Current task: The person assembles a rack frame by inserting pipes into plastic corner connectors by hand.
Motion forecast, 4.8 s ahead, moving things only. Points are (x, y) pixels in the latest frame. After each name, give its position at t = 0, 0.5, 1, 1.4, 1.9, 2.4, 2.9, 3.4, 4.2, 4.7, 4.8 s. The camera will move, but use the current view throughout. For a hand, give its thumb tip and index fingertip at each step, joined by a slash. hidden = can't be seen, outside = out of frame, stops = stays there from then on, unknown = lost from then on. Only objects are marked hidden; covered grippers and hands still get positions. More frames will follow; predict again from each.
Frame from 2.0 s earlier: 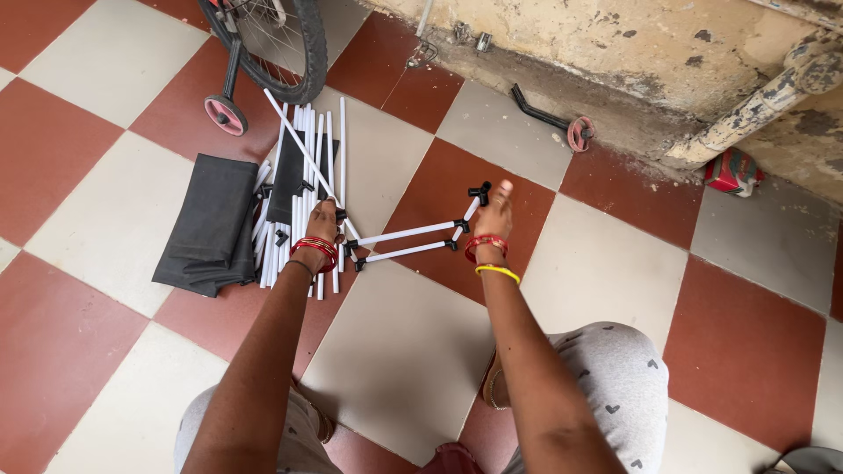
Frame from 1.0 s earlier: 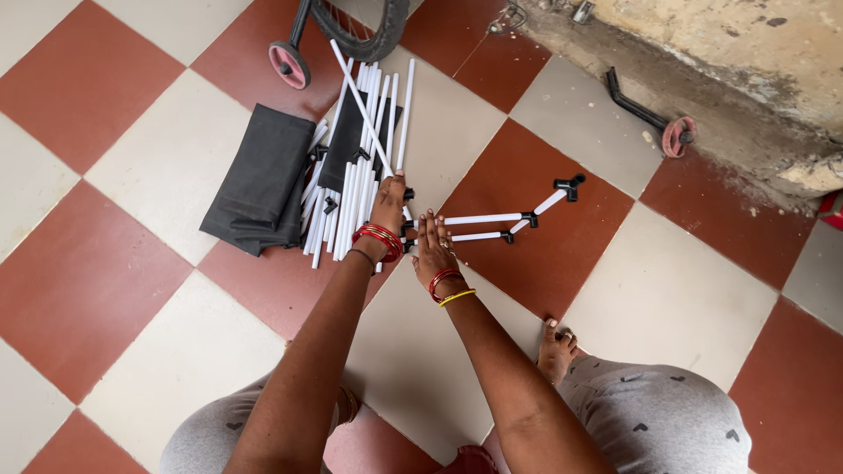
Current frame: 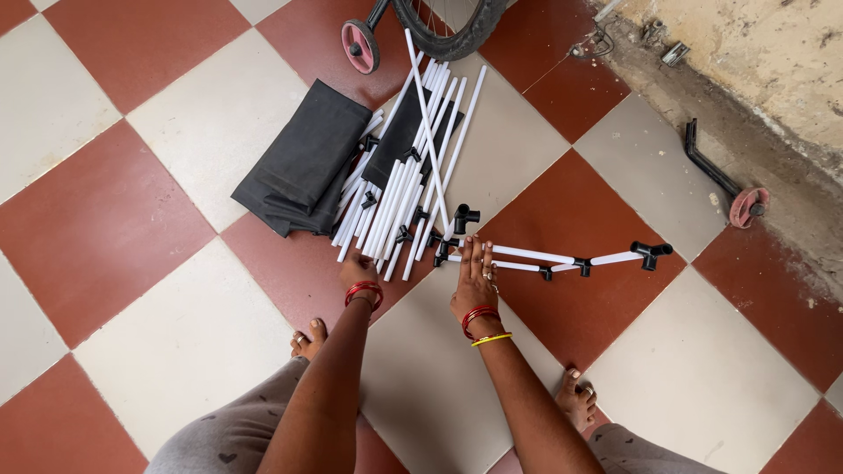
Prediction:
long white pipe: hidden hidden hidden hidden hidden (380, 206) (414, 153) (528, 136) (536, 161) (535, 201) (533, 206)
left hand: (369, 262)/(368, 260) (383, 263)/(372, 260) (376, 258)/(371, 257) (381, 257)/(370, 253) (366, 253)/(360, 251) (360, 258)/(350, 255) (375, 220)/(386, 211) (462, 148)/(464, 173) (466, 160)/(464, 182) (457, 160)/(466, 175) (454, 160)/(463, 175)
right hand: (465, 290)/(471, 237) (464, 292)/(476, 232) (463, 292)/(475, 232) (467, 293)/(476, 232) (468, 290)/(479, 229) (463, 298)/(475, 230) (463, 299)/(468, 231) (461, 297)/(465, 231) (496, 187)/(509, 169) (507, 191)/(503, 190) (508, 199)/(504, 196)

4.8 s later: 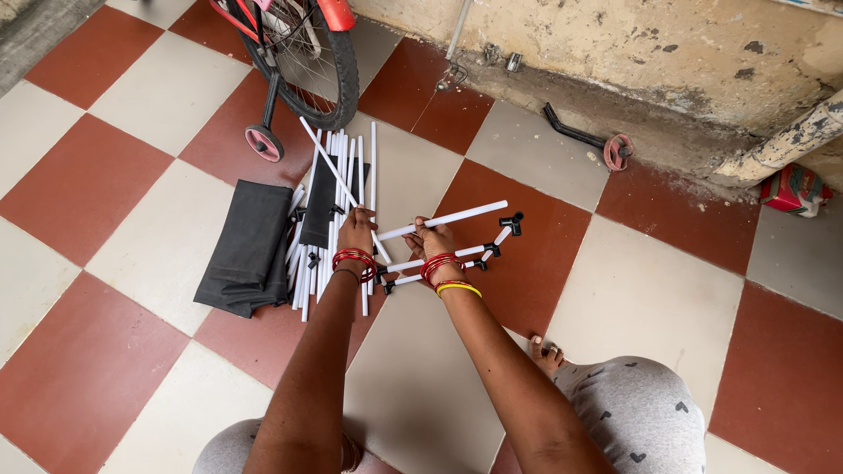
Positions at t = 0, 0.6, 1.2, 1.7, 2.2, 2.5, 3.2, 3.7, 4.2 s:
left hand: (358, 207)/(374, 216) (355, 207)/(374, 216) (353, 208)/(372, 216) (355, 209)/(372, 219) (358, 212)/(373, 220) (356, 213)/(374, 221) (361, 217)/(377, 221) (354, 211)/(361, 231) (379, 256)/(374, 253)
right hand: (418, 222)/(415, 221) (417, 231)/(414, 230) (413, 230)/(414, 235) (405, 231)/(407, 241) (477, 206)/(481, 206) (431, 249)/(429, 232) (408, 247)/(398, 243) (405, 248)/(397, 248) (404, 258)/(394, 243)

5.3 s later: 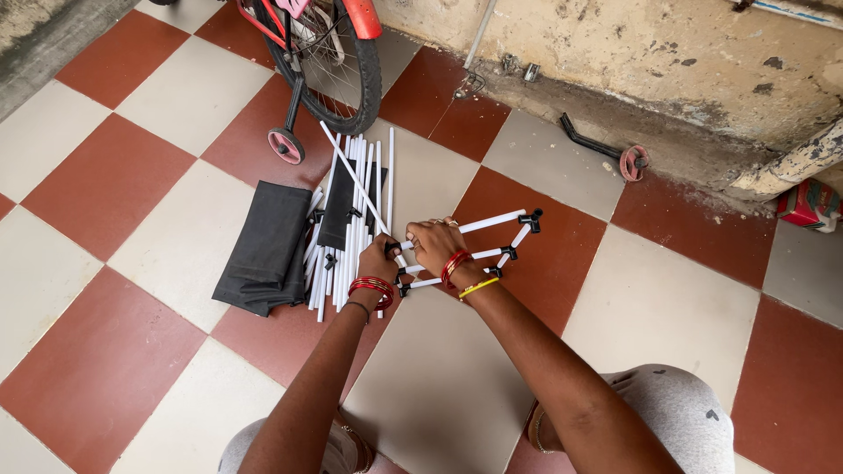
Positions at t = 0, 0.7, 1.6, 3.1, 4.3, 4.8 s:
left hand: (395, 251)/(394, 247) (393, 251)/(395, 245) (394, 251)/(398, 245) (396, 245)/(397, 246) (503, 220)/(513, 200) (503, 222)/(521, 212)
right hand: (416, 237)/(413, 242) (423, 244)/(415, 244) (422, 242)/(417, 241) (528, 217)/(535, 207) (525, 224)/(534, 217) (530, 222)/(531, 217)

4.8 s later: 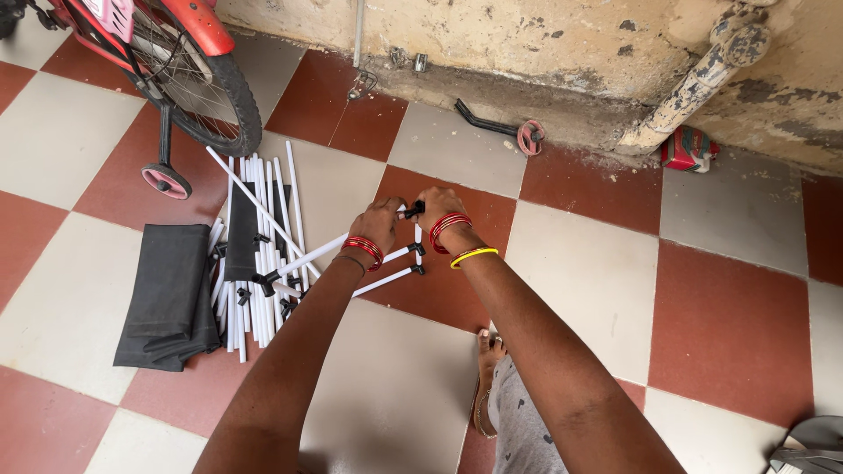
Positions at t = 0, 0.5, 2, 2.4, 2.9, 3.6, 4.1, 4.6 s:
left hand: (386, 222)/(403, 208) (391, 229)/(397, 224) (399, 227)/(389, 225) (396, 221)/(390, 224) (397, 230)/(386, 222) (391, 221)/(388, 225) (393, 226)/(398, 232) (385, 230)/(385, 226)

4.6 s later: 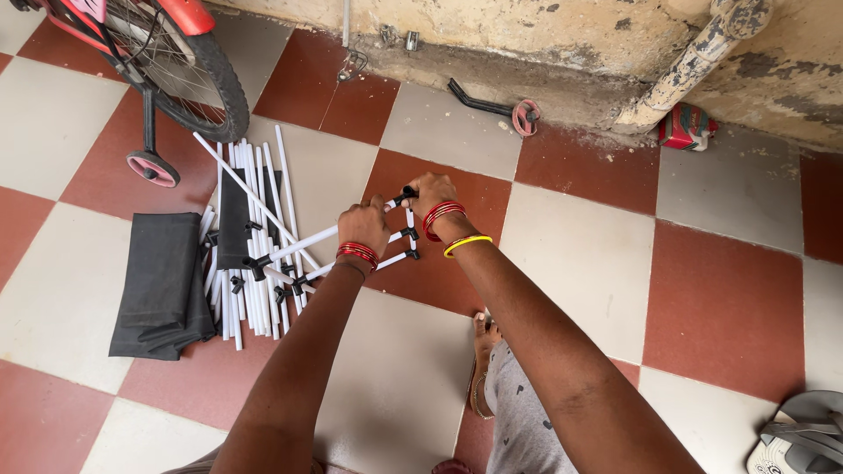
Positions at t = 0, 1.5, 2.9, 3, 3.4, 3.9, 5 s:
rack frame of white pipes and black connectors: (353, 255) (350, 259) (347, 261) (347, 262) (353, 255) (341, 262) (321, 268)
long white pipe: (332, 230) (337, 226) (341, 228) (341, 228) (353, 223) (345, 229) (329, 241)
left hand: (378, 215)/(378, 211) (265, 254)/(259, 249) (270, 264)/(269, 248) (272, 265)/(271, 249) (278, 259)/(278, 247) (271, 265)/(270, 255) (245, 334)/(244, 333)
right hand: (406, 202)/(406, 195) (405, 198)/(401, 193) (410, 206)/(408, 200) (406, 204)/(403, 196) (302, 255)/(292, 218) (293, 294)/(270, 249) (275, 276)/(251, 261)

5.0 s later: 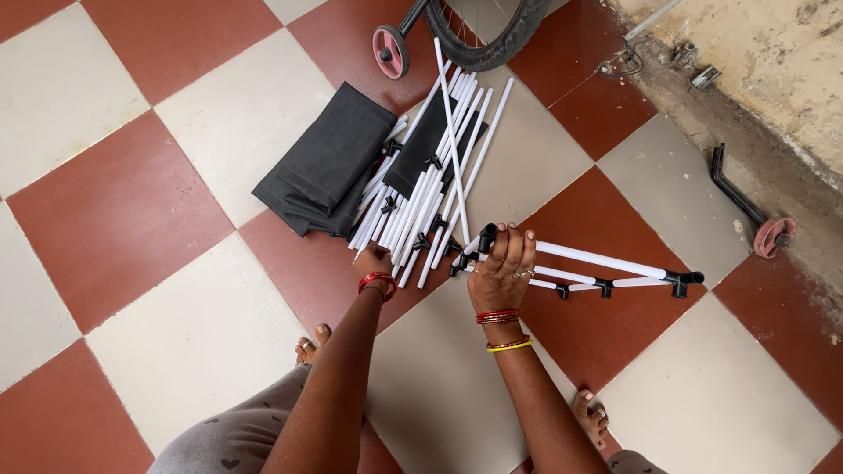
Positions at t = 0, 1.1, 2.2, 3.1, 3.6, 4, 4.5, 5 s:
rack frame of white pipes and black connectors: (551, 273) (563, 264) (554, 285) (548, 290) (548, 289) (547, 286) (542, 279) (544, 277)
long white pipe: (580, 255) (596, 245) (578, 256) (572, 256) (567, 254) (566, 253) (559, 247) (564, 246)
short white pipe: hidden (369, 224) (403, 228) (478, 205) (490, 212) (504, 219) (478, 187) (481, 182)
left hand: (388, 254)/(387, 251) (358, 254)/(350, 253) (384, 210)/(374, 207) (456, 171)/(462, 165) (470, 176)/(484, 169) (497, 187)/(511, 179) (479, 237)/(469, 211) (480, 220)/(476, 212)
right hand: (492, 244)/(501, 225) (502, 247)/(512, 215) (488, 299)/(505, 227) (483, 311)/(497, 228) (482, 312)/(495, 228) (480, 310)/(494, 228) (487, 305)/(492, 232) (489, 284)/(496, 223)

